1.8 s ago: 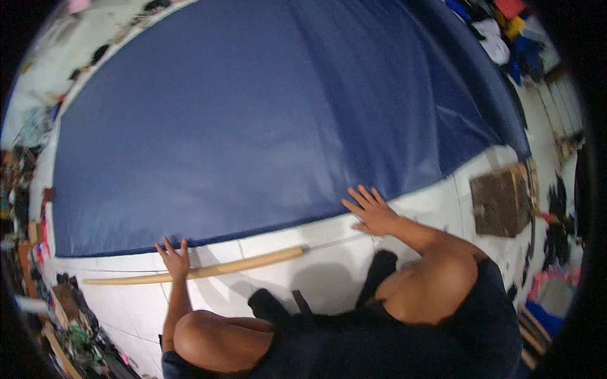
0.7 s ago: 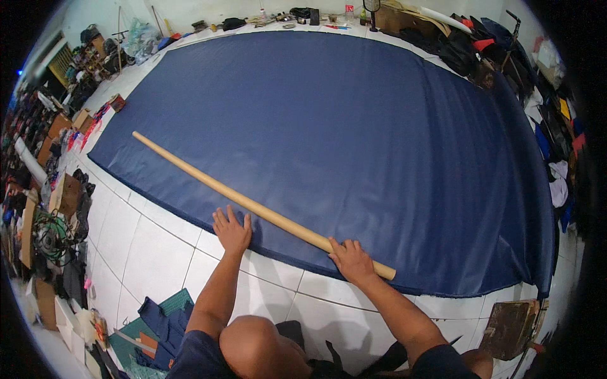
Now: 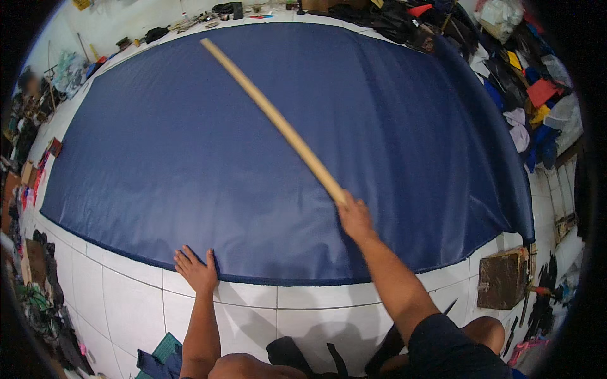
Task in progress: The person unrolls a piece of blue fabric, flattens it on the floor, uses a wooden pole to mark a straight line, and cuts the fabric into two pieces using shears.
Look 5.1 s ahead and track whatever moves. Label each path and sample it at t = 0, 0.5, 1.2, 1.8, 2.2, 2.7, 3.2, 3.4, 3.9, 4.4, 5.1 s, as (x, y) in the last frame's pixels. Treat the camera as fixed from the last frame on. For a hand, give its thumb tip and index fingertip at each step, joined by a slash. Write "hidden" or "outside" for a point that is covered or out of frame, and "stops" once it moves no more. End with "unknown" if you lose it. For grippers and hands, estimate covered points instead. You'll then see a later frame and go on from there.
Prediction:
long tan cardboard tube (pole): (283, 126) (410, 153) (185, 248) (198, 307) (208, 309) stops
black tailor's shears: (447, 311) (447, 311) (447, 311) (447, 311) (440, 315) (434, 319) (399, 313) (396, 313) (395, 300) (396, 293) (401, 265)
left hand: (208, 253)/(182, 248) (213, 268)/(188, 261) (199, 268)/(182, 267) (175, 293)/(160, 303) (266, 266)/(270, 245) (371, 281)/(375, 262) (373, 280)/(383, 270) (378, 281)/(385, 270) (378, 284)/(389, 270) (375, 288)/(387, 271) (373, 291)/(386, 272)
right hand: (339, 205)/(344, 193) (424, 231)/(427, 228) (281, 271)/(276, 250) (370, 279)/(367, 268) (433, 317)/(441, 314) (402, 338)/(409, 341) (394, 375)/(396, 374) (401, 377)/(402, 377) (388, 317)/(391, 322) (391, 311)/(392, 319) (392, 279)/(392, 290)

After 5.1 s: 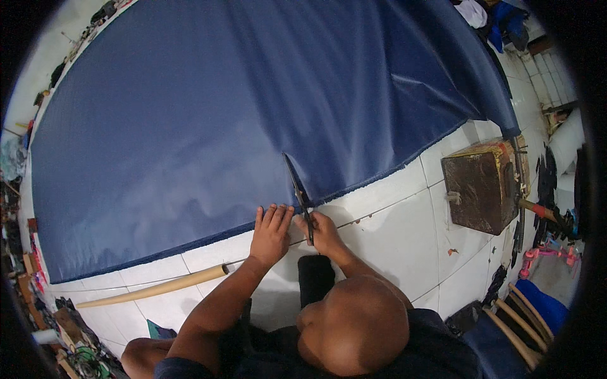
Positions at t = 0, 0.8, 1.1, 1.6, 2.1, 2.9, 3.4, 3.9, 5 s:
black tailor's shears: (301, 198) (296, 180) (295, 180) (279, 142) (267, 96) (247, 55) (245, 39) (244, 38) (233, 21)
left hand: (283, 233)/(289, 208) (289, 235)/(288, 211) (288, 233)/(288, 208) (289, 234)/(288, 207) (294, 238)/(289, 210) (295, 244)/(292, 217) (294, 222)/(284, 201) (247, 84)/(224, 69) (249, 95)/(226, 84)
right hand: (296, 217)/(305, 228) (286, 201)/(298, 208) (287, 200)/(300, 211) (272, 155)/(283, 174) (258, 112)/(271, 133) (243, 72)/(257, 87) (238, 54)/(249, 68) (243, 56)/(252, 73) (230, 32)/(238, 43)

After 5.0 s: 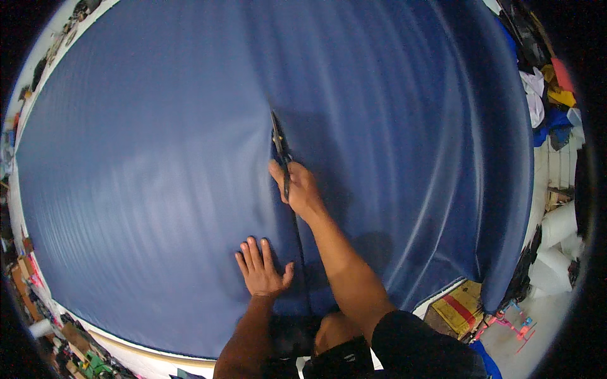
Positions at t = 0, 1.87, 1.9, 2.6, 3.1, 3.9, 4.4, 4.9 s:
black tailor's shears: (280, 147) (258, 6) (257, 2) outside outside (312, 13) (392, 186) (395, 192)
left hand: (290, 262)/(262, 240) (249, 72)/(227, 56) (249, 73)/(227, 57) (259, 87)/(234, 71) (256, 80)/(231, 65) (260, 84)/(235, 68) (266, 67)/(233, 53) (251, 286)/(247, 261)
right hand: (272, 167)/(282, 185) (246, 12)/(257, 30) (246, 8)/(256, 26) outside outside (289, 33)/(301, 37) (372, 201)/(392, 194) (379, 221)/(397, 213)

